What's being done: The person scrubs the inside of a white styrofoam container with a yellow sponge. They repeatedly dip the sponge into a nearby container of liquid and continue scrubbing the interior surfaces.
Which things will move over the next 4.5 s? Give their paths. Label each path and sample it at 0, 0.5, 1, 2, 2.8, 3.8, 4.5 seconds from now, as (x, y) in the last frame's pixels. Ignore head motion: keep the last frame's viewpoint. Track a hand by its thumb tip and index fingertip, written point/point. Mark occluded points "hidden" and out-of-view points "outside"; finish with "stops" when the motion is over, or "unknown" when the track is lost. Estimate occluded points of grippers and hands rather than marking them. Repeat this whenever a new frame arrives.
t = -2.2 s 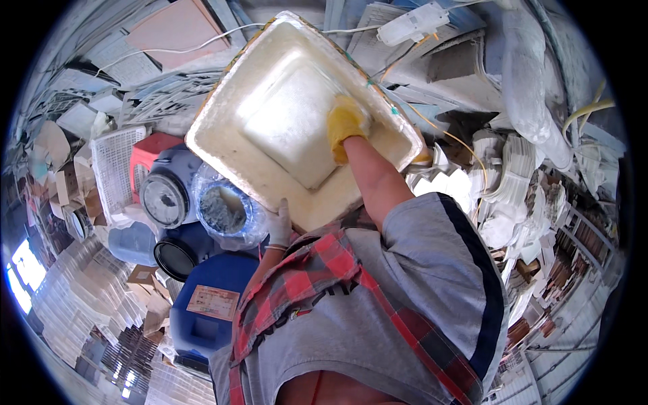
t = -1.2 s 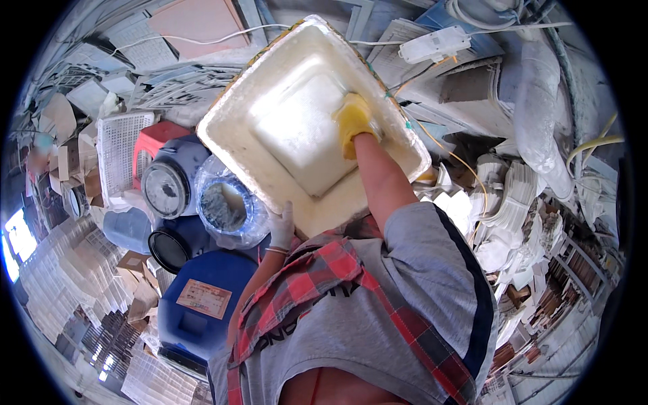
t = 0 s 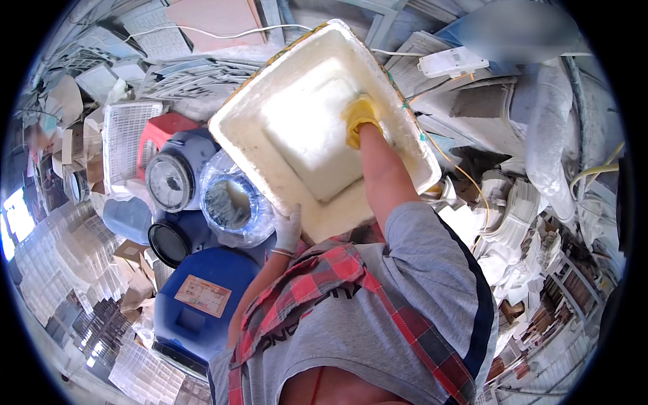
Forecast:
right hand: (348, 120)/(349, 112) (339, 111)/(351, 107) (349, 115)/(358, 112) (357, 128)/(361, 124) (361, 137)/(363, 129) (357, 132)/(365, 129) (366, 126)/(372, 124)

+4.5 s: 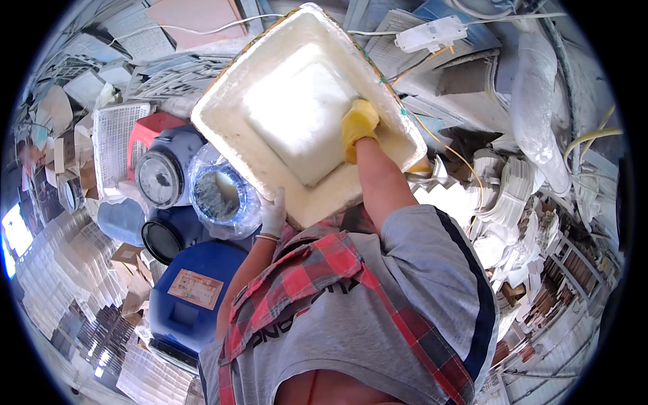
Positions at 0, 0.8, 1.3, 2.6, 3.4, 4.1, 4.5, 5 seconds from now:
left hand: (283, 188)/(265, 182) (286, 193)/(267, 183) (285, 190)/(264, 183) (290, 184)/(262, 177) (297, 193)/(271, 184) (299, 197)/(271, 188) (296, 195)/(273, 185) (291, 198)/(274, 190)
right hand: (354, 109)/(360, 106) (331, 136)/(330, 130) (338, 122)/(342, 116) (304, 146)/(303, 137) (270, 121)/(261, 101) (253, 115)/(254, 108) (309, 155)/(296, 153) (268, 115)/(262, 108)

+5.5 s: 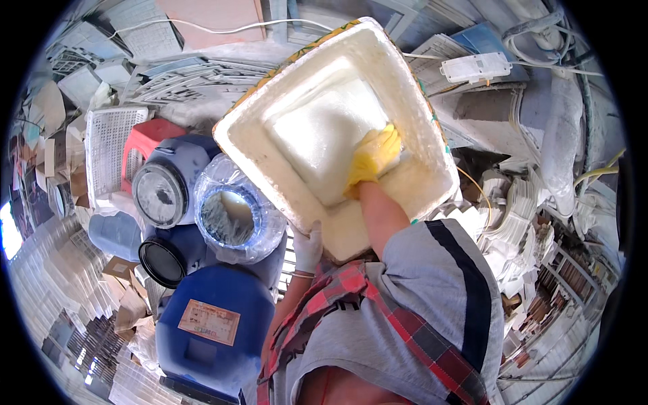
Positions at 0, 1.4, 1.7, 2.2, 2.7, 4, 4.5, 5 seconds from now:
right hand: (374, 130)/(386, 121) (327, 87)/(324, 75) (376, 119)/(384, 112) (314, 105)/(320, 94) (323, 192)/(310, 188) (327, 118)/(316, 111) (304, 169)/(311, 166) (304, 105)/(291, 96)

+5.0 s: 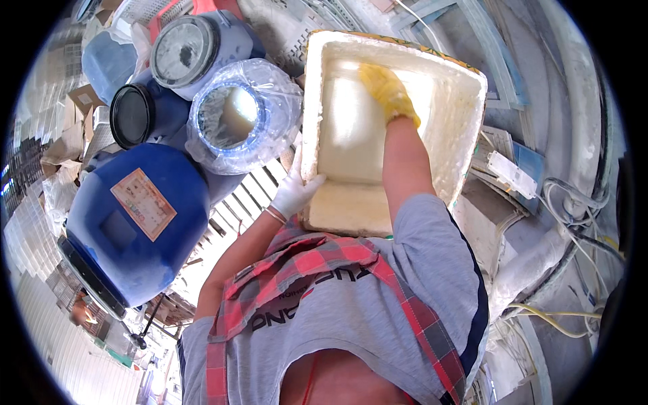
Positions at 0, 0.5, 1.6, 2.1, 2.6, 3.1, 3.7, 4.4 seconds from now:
right hand: (367, 81)/(363, 66) (362, 167)/(357, 158) (345, 140)/(340, 133) (416, 106)/(419, 101) (379, 110)/(395, 97) (333, 143)/(326, 129) (335, 100)/(335, 83) (334, 175)/(331, 175)

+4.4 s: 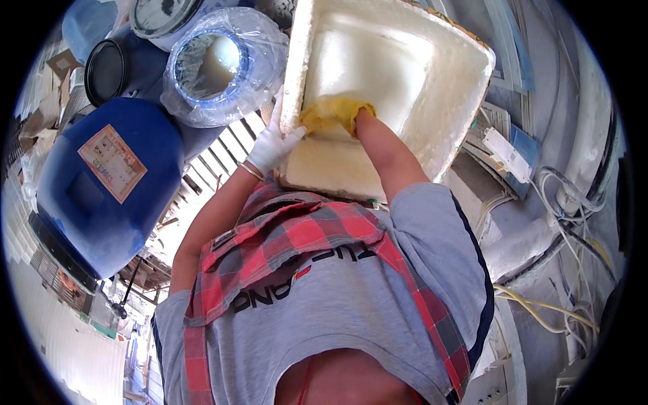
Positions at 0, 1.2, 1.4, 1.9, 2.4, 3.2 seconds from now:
white styrofoam container: (377, 93) (367, 88) (364, 88) (367, 86) stops
left hand: (301, 131)/(276, 96) (289, 134)/(267, 105) (289, 130)/(270, 103) (286, 131)/(268, 104) (287, 132)/(270, 105) (295, 133)/(270, 104)
right hand: (318, 131)/(314, 131) (353, 53)/(360, 45) (392, 72)/(412, 74) (375, 98)/(387, 101) (366, 39)/(379, 28) (367, 50)/(374, 39)

